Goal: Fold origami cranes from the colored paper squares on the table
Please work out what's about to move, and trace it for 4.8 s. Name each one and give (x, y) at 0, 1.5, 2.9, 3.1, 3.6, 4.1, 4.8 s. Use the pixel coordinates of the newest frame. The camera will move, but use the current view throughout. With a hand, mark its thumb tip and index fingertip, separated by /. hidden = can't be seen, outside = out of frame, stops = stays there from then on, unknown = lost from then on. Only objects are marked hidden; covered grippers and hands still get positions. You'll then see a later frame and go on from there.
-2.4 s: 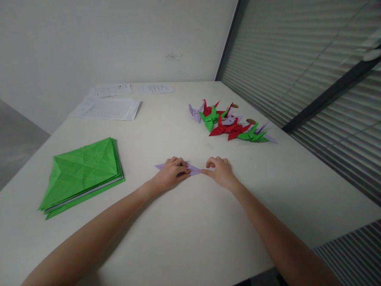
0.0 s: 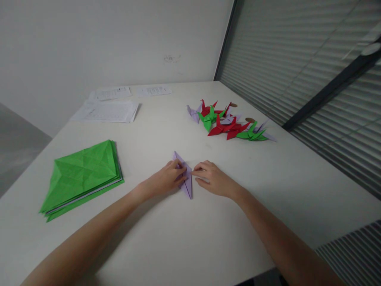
left hand: (186, 177)/(188, 174) (190, 183)/(191, 165) unknown
right hand: (197, 178)/(189, 176) (192, 183)/(189, 178) (189, 194)/(190, 177) (190, 194)/(190, 177) (189, 197)/(192, 197) (191, 198)/(191, 201) (195, 197)/(202, 203)

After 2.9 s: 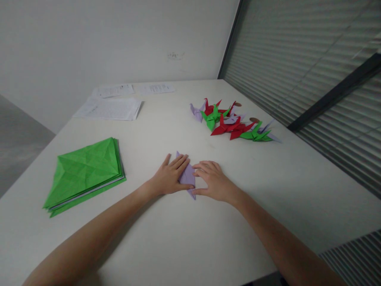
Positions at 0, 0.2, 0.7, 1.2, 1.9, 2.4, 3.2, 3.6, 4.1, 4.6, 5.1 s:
lavender partly folded origami paper: (187, 176) (187, 176) (187, 175) (187, 175) (187, 175) (187, 175) (190, 169) (190, 165) (190, 161) (192, 177) (193, 178)
right hand: (191, 193)/(192, 177) (192, 194)/(192, 177) (190, 197)/(193, 197) (193, 198)/(193, 201) (197, 197)/(204, 203) (195, 196)/(194, 200) (193, 187)/(188, 177) (201, 172)/(196, 174) (199, 166)/(200, 168) (196, 176)/(194, 175) (196, 185)/(198, 186)

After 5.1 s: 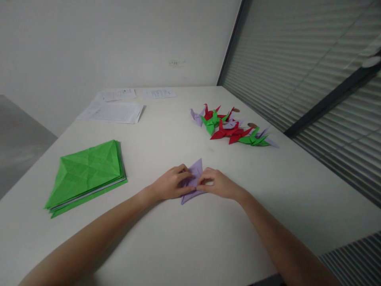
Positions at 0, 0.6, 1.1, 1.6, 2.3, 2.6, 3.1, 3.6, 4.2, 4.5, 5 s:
left hand: (194, 190)/(196, 179) (184, 185)/(195, 181) (190, 192)/(194, 176) (183, 179)/(193, 175) (186, 180)/(196, 174) (183, 180)/(193, 175) (186, 175)/(191, 164) (195, 191)/(194, 192) (196, 193)/(198, 189) stops
right hand: (196, 188)/(198, 188) (200, 190)/(197, 187) (204, 177)/(201, 180) (196, 191)/(193, 175) (200, 177)/(197, 177) (197, 178)/(196, 181) (198, 182)/(196, 180) (200, 179)/(196, 167) (198, 179)/(194, 179) (200, 179)/(198, 182) (199, 178)/(195, 163)

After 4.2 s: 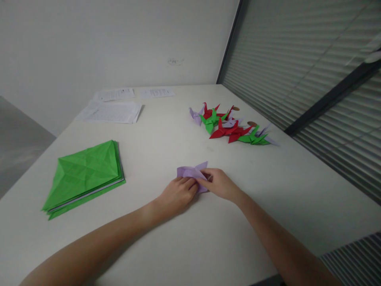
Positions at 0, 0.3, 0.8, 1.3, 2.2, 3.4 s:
left hand: (196, 193)/(197, 189) (196, 194)/(196, 191) (196, 193)/(196, 189) (192, 188)/(194, 185) (191, 182)/(198, 173) (189, 183)/(193, 178)
right hand: (197, 179)/(194, 179) (199, 178)/(197, 182) (198, 178)/(194, 162) (200, 184)/(196, 183) (204, 179)/(201, 178) (211, 175)/(213, 180)

